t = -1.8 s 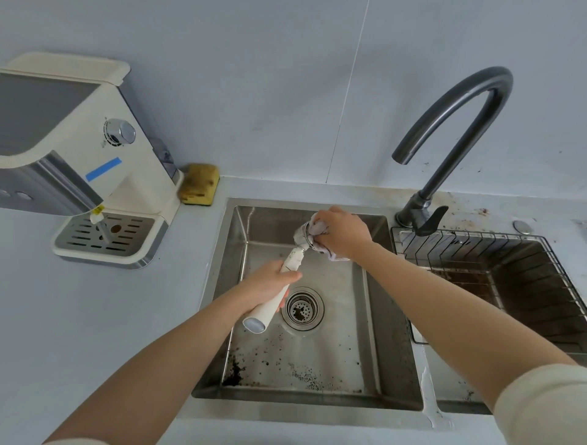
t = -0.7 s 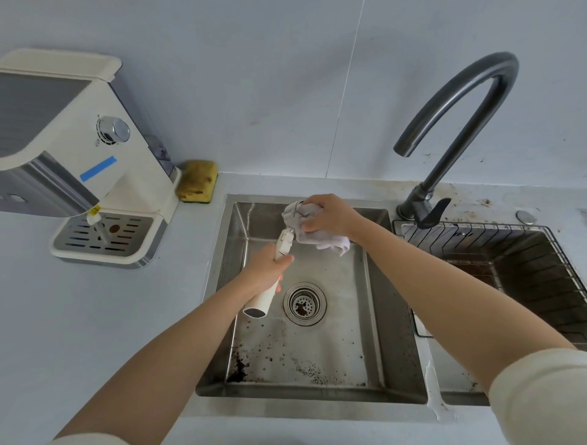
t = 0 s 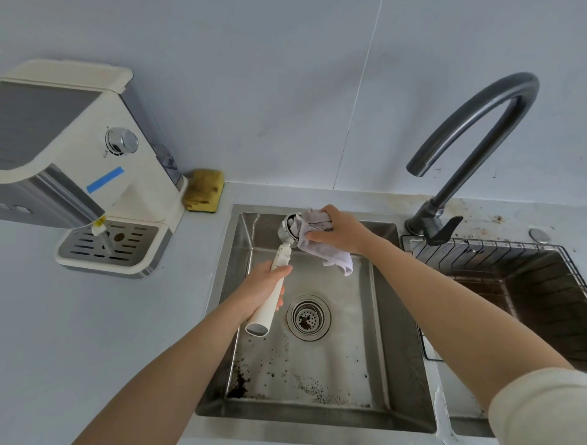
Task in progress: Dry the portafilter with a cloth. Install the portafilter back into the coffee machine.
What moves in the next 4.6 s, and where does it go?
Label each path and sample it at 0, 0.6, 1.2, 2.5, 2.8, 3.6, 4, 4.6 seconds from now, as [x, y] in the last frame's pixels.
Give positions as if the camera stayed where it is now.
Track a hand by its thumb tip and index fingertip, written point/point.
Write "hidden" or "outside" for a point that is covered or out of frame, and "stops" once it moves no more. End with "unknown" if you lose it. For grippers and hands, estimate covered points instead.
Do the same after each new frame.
portafilter with cream handle: [279, 271] [263, 269] [266, 275] [263, 323] [185, 342] outside outside [1, 240]
pale lilac cloth: [324, 239] [311, 201] [295, 195] [302, 196] stops
left hand: [291, 266]/[289, 273] [276, 264]/[273, 273] [276, 270]/[274, 279] [285, 340]/[282, 328] [196, 367]/[191, 366] outside outside outside
right hand: [307, 234]/[316, 222] [297, 190]/[302, 181] [304, 204]/[301, 180] [244, 305]/[248, 318] [169, 323]/[174, 330] outside outside [6, 133]/[45, 116]

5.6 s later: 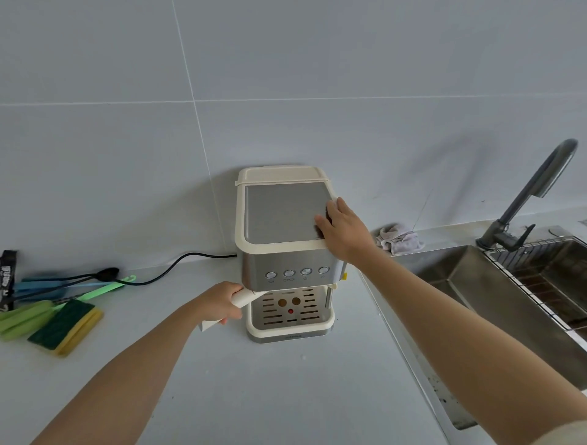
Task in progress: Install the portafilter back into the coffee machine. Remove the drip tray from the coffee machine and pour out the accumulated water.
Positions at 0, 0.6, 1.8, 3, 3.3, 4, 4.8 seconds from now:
portafilter with cream handle: [246, 296] [247, 295] [277, 309] [291, 309] stops
left hand: [239, 314]/[244, 305] [242, 311]/[245, 303] [289, 334]/[285, 314] [304, 319]/[296, 314] [290, 309]/[286, 307] [280, 341]/[254, 304] [278, 342]/[252, 296]
right hand: [318, 216]/[325, 224] [320, 213]/[328, 223] [318, 215]/[323, 218] [318, 216]/[326, 214] [347, 229]/[348, 214] [313, 340]/[322, 296] [314, 337]/[318, 299]

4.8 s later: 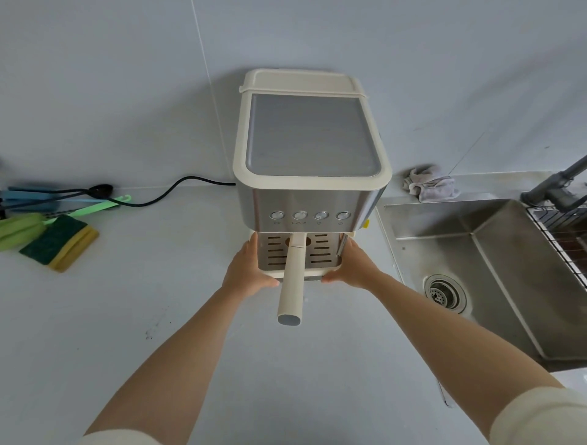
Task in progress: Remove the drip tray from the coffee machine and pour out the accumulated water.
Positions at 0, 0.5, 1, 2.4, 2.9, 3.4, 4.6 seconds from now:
cream drip tray with red float: [300, 255] [304, 290] [347, 357] [387, 417] stops
slotted metal drip grate: [300, 250] [304, 284] [343, 346] [375, 394] [338, 392] [252, 404] [246, 407]
left hand: [280, 282]/[256, 232] [286, 324]/[267, 270] [327, 398]/[297, 327] [387, 434]/[366, 382] [343, 427]/[328, 385] outside/[237, 403] outside/[311, 369]
right hand: [320, 281]/[328, 242] [327, 323]/[338, 269] [369, 393]/[376, 326] [394, 435]/[382, 389] [370, 438]/[345, 380] outside/[261, 397] [399, 435]/[426, 338]

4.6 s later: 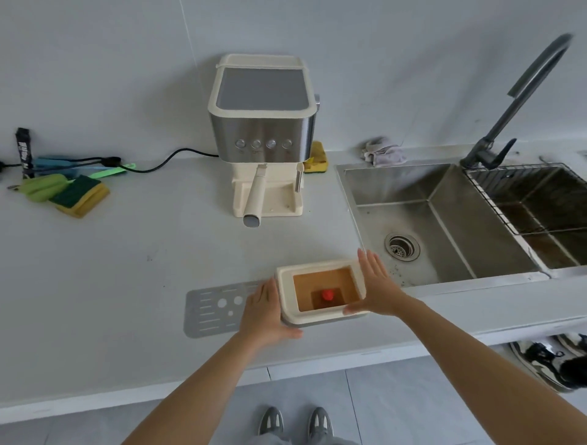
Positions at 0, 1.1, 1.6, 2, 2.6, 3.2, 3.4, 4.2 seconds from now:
cream drip tray with red float: [324, 292] [348, 254] [402, 211] [435, 192] [437, 184] [438, 187] [436, 187] [437, 202]
left hand: [304, 332]/[274, 274] [325, 285]/[311, 241] [386, 241]/[365, 205] [419, 220]/[399, 186] [422, 201]/[398, 177] [421, 182]/[400, 176] [420, 176]/[398, 179] [412, 176]/[391, 201]
right hand: [338, 310]/[361, 246] [366, 289]/[380, 240] [417, 239]/[422, 197] [448, 216]/[443, 182] [451, 205]/[442, 185] [449, 198]/[444, 201] [448, 195]/[443, 209] [446, 193]/[450, 220]

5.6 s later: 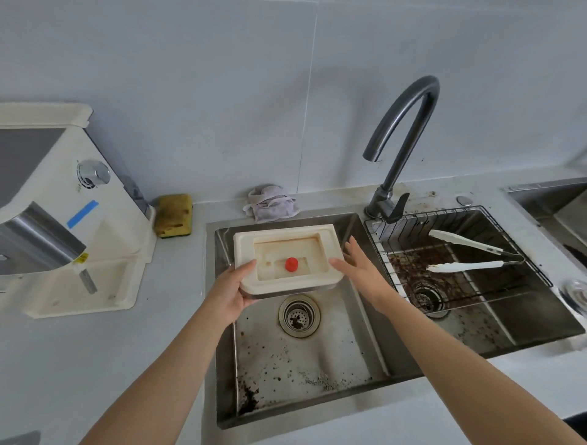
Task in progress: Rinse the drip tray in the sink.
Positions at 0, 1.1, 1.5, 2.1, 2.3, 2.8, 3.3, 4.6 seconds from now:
cream drip tray with red float: [289, 260] [314, 242] [318, 243] [321, 245] [322, 247] [323, 249] [328, 246] [376, 235]
left hand: [258, 264]/[258, 260] [289, 246]/[285, 243] [292, 248]/[291, 246] [296, 249]/[291, 247] [295, 252]/[294, 250] [296, 254]/[296, 252] [298, 254]/[298, 253] [337, 244]/[339, 246]

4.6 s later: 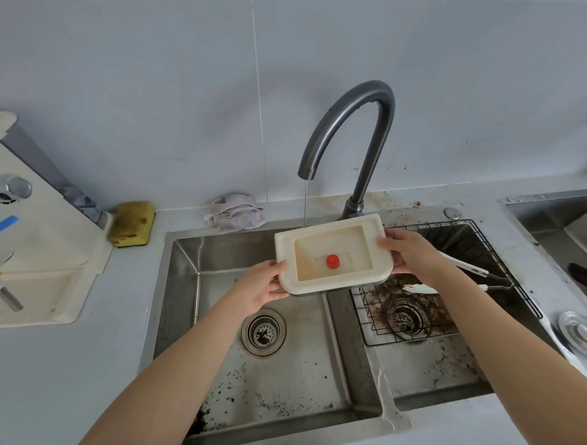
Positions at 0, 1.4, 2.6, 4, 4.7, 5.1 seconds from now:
cream drip tray with red float: [333, 255] [327, 220] [304, 223] [285, 236] [267, 227] [271, 222]
left hand: [288, 263]/[293, 265] [282, 230]/[281, 216] [267, 251]/[270, 235] [247, 262]/[251, 249] [230, 253]/[233, 240] [231, 246]/[233, 233]
right hand: [375, 241]/[370, 233] [379, 212]/[378, 187] [345, 199]/[345, 179] [322, 213]/[320, 194] [308, 206]/[306, 186] [314, 200]/[310, 183]

